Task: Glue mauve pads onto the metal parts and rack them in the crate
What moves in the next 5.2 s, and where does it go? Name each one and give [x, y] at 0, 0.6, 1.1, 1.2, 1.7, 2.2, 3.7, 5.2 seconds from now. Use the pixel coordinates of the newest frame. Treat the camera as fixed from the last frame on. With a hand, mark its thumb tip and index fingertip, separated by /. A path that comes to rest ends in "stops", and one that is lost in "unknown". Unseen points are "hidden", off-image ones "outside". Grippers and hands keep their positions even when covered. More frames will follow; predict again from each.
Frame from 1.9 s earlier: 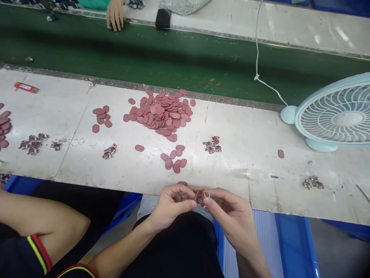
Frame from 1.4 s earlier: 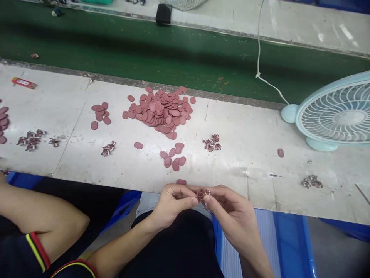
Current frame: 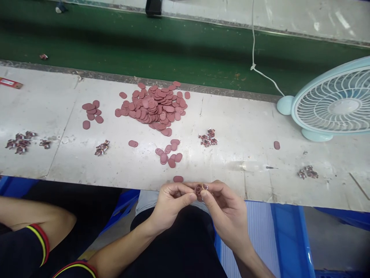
mauve oval pad: [199, 191] [254, 208] [228, 202] [225, 201] [224, 201] hidden hidden hidden
small metal ornament: [203, 190] [261, 214] [229, 203] [226, 202] [226, 202] hidden hidden hidden
mauve oval pad: [178, 178] [178, 178] [178, 178] [178, 178] [178, 178] [178, 178] [181, 177] [169, 173]
left hand: [195, 195]/[195, 196] [174, 186]/[180, 179] [181, 185]/[186, 179] [180, 185]/[184, 178] [181, 182]/[182, 177] [181, 182]/[181, 177] [183, 182]/[182, 177] [169, 171]/[172, 164]
right hand: [204, 193]/[202, 188] [264, 214]/[264, 210] unknown

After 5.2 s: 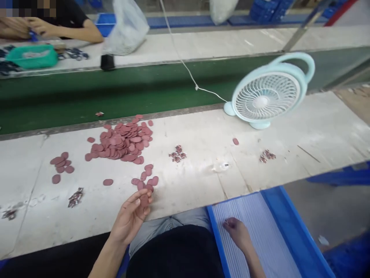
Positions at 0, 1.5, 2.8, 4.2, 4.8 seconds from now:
mauve oval pad: [144, 200] [134, 202] [157, 209] [158, 209] [149, 204]
clear glue bottle: [220, 167] [220, 167] [213, 206] [213, 210] [219, 169]
left hand: [142, 198]/[146, 190] [134, 202]/[137, 194] [159, 214]/[160, 204] [159, 212]/[161, 202] [151, 208]/[150, 200]

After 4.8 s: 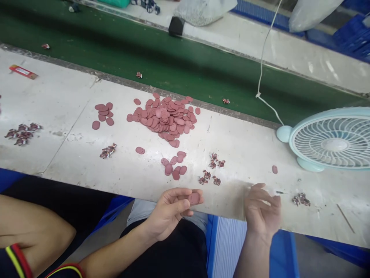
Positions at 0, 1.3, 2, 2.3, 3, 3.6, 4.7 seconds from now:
mauve oval pad: [194, 198] [167, 180] [165, 181] [163, 181] [170, 188] [215, 224] [217, 221]
small metal ornament: [139, 75] hidden [158, 64] [195, 70] [224, 189] [227, 226] [225, 219]
left hand: [190, 202]/[190, 193] [163, 183]/[164, 178] [161, 183]/[161, 177] [161, 183]/[161, 177] [168, 190]/[168, 183] [207, 229]/[209, 216] [210, 228]/[212, 230]
right hand: [248, 163]/[243, 157] [157, 87]/[161, 83] [160, 84]/[164, 80] [187, 93]/[190, 92] [221, 188]/[218, 186] [221, 235]/[224, 223] [221, 228]/[222, 222]

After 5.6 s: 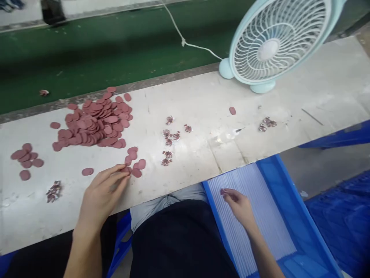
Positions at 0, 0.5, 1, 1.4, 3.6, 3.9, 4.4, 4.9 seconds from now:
mauve oval pad: [223, 192] [211, 185] [212, 184] [212, 184] hidden hidden hidden hidden
clear glue bottle: [224, 137] [224, 137] [224, 137] [224, 137] hidden [220, 152] [221, 148] [222, 145]
mauve oval pad: [127, 171] [123, 169] [114, 184] [157, 195] [166, 193] [162, 193] [147, 185] [134, 188]
small metal ornament: [223, 191] [211, 185] [212, 184] [212, 184] hidden hidden hidden hidden
small metal ornament: [45, 93] [45, 93] [45, 93] [45, 93] [45, 93] [45, 93] [45, 93] [105, 61]
left hand: [128, 179]/[130, 172] [128, 180]/[125, 169] [119, 187]/[114, 177] [153, 196]/[157, 185] [158, 197]/[164, 184] [155, 196]/[160, 183] [137, 188]/[145, 178] [122, 190]/[132, 180]
right hand: [225, 192]/[223, 191] [209, 185]/[209, 185] [225, 182]/[224, 189] [249, 144]/[221, 139] unknown

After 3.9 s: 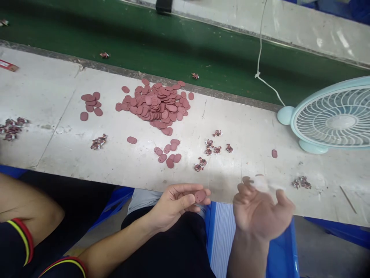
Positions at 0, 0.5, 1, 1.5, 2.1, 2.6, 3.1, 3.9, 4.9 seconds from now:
clear glue bottle: [263, 188] [260, 183] [258, 180] [256, 177] stops
mauve oval pad: [199, 196] [185, 181] [177, 179] [191, 185] [197, 193] [200, 193] [221, 199] [221, 211] [224, 206]
mauve oval pad: [170, 164] [170, 164] [170, 164] [170, 164] [170, 164] [170, 164] [170, 164] [169, 164] [161, 170]
small metal ornament: [195, 76] [195, 76] [208, 67] [193, 183] [202, 192] [206, 192] [225, 198] [222, 211] [224, 206]
left hand: [196, 196]/[203, 187] [180, 180]/[187, 174] [172, 176]/[179, 171] [184, 183]/[188, 177] [194, 195]/[193, 199] [198, 194]/[197, 199] [189, 188]/[191, 181] [173, 172]/[173, 159] [162, 170]/[166, 164]
right hand: [275, 189]/[261, 178] [252, 148]/[241, 152] [204, 69]/[208, 71] [198, 189]/[197, 183] [202, 198]/[200, 192] [203, 200]/[204, 193] [226, 200]/[226, 195] [223, 211]/[222, 211] [237, 212]/[233, 218]

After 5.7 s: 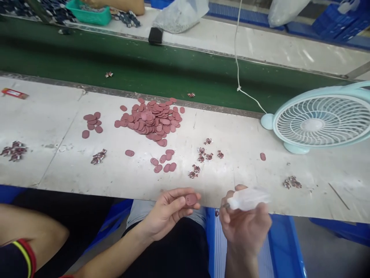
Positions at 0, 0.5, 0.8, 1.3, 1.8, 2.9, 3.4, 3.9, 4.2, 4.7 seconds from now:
clear glue bottle: [249, 199] [237, 218] [238, 218] [247, 225] [244, 219] hidden [248, 178] stops
mauve oval pad: [191, 199] [194, 203] [194, 203] [195, 204] [195, 201] [155, 179] [149, 172] [147, 175] [156, 177] [180, 194]
small metal ornament: [191, 94] [191, 94] [191, 94] [191, 94] [191, 94] [218, 91] [183, 94] hidden hidden hidden
small metal ornament: [109, 74] [109, 74] [109, 74] [109, 74] [109, 74] [109, 74] [109, 74] [131, 82] [144, 87] [211, 186]
left hand: [187, 198]/[194, 192] [190, 204]/[197, 194] [191, 204]/[197, 194] [192, 204]/[198, 195] [191, 201]/[198, 192] [150, 177]/[160, 173] [142, 170]/[153, 167] [140, 173]/[150, 169] [151, 176]/[158, 171] [177, 192]/[183, 187]
right hand: [258, 200]/[240, 189] [221, 211]/[224, 199] [221, 212]/[225, 200] [228, 218]/[231, 204] [230, 212]/[230, 198] [218, 95]/[223, 95] [190, 101]/[194, 102] [150, 80]/[155, 77] [165, 105]/[169, 105] [210, 189]/[208, 184]

